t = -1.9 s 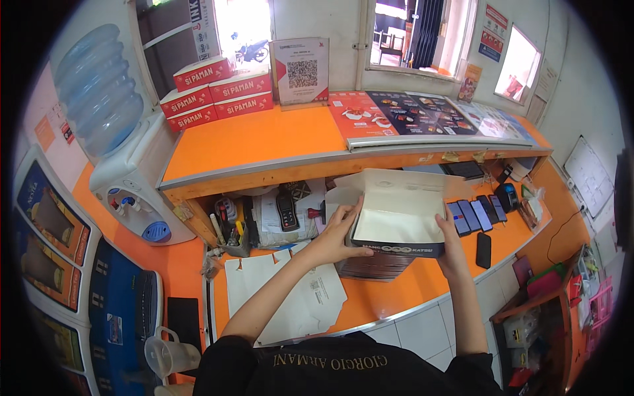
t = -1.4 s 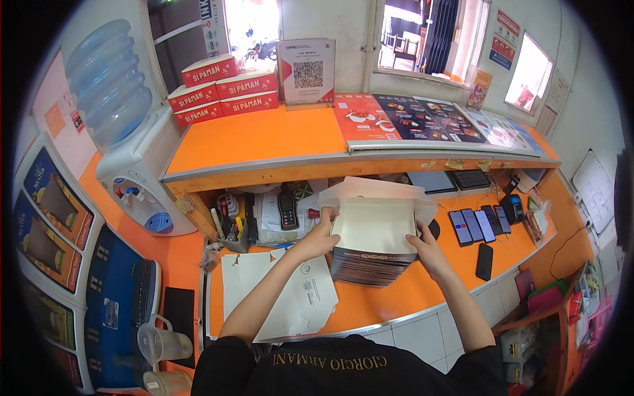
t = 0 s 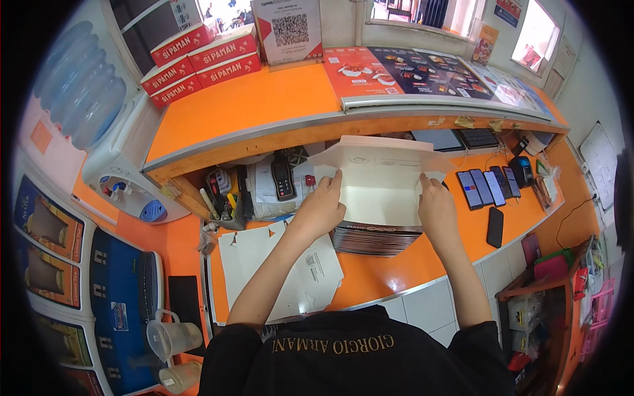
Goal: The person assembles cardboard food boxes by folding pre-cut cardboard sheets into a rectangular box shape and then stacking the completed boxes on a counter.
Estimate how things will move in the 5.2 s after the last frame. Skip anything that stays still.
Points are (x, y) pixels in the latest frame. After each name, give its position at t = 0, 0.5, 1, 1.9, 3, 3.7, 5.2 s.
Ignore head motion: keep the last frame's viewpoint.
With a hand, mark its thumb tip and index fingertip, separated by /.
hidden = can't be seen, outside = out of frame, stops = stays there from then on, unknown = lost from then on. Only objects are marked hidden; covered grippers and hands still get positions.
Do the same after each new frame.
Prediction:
navy cardboard food box with white interior: (283, 271) (283, 271) (283, 271) (276, 264) (237, 252) (246, 226) (243, 263)
left hand: (338, 205)/(336, 172) (336, 214)/(339, 180) (336, 216)/(338, 181) (286, 289)/(281, 278) (153, 266)/(188, 244) (206, 242)/(211, 228) (254, 284)/(256, 275)
right hand: (429, 194)/(427, 179) (425, 202)/(423, 182) (420, 207)/(420, 186) (304, 257)/(310, 230) (293, 298)/(268, 287) (241, 293)/(229, 280) (265, 277)/(254, 269)

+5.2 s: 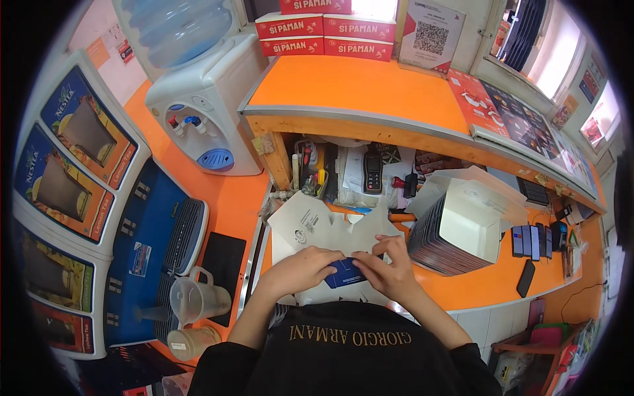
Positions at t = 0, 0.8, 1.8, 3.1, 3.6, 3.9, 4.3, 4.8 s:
navy cardboard food box with white interior: (332, 246) (328, 246) (312, 228) (351, 254) (354, 258) (356, 251) (387, 230) (478, 228)
left hand: (338, 270)/(341, 261) (353, 263)/(351, 248) (337, 239)/(334, 218) (334, 274)/(340, 266) (338, 275)/(343, 267) (341, 268)/(344, 258) (366, 280)/(358, 221) (440, 257)/(447, 191)
right hand: (356, 266)/(353, 256) (384, 238)/(389, 218) (352, 274)/(366, 255) (351, 270)/(352, 252) (354, 265)/(361, 252) (350, 283)/(363, 247) (393, 275)/(447, 219) (504, 261)/(509, 237)

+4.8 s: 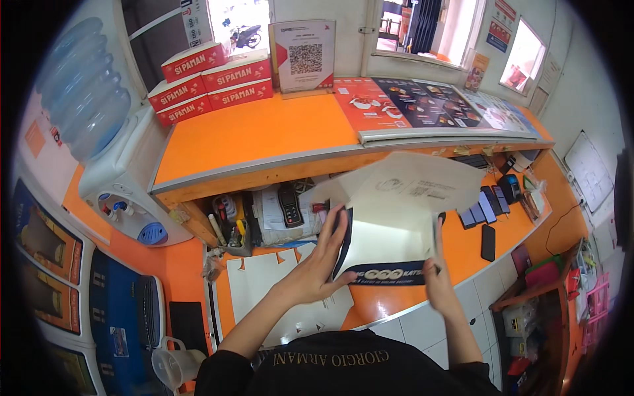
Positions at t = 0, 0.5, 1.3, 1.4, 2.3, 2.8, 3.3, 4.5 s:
navy cardboard food box with white interior: (390, 233) (395, 212) (391, 216) (394, 215) (396, 218) (397, 217) (396, 221) (383, 226)
left hand: (357, 274)/(343, 211) (372, 237)/(357, 196) (362, 235)/(354, 194) (364, 234)/(355, 194) (360, 233)/(354, 195) (352, 238)/(351, 201) (352, 243)/(351, 203) (270, 327)/(284, 329)
right hand: (432, 254)/(436, 224) (435, 212)/(434, 199) (435, 239)/(435, 212) (436, 241)/(435, 212) (435, 220)/(435, 200) (435, 225)/(430, 207) (429, 232)/(429, 211) (293, 323)/(286, 317)

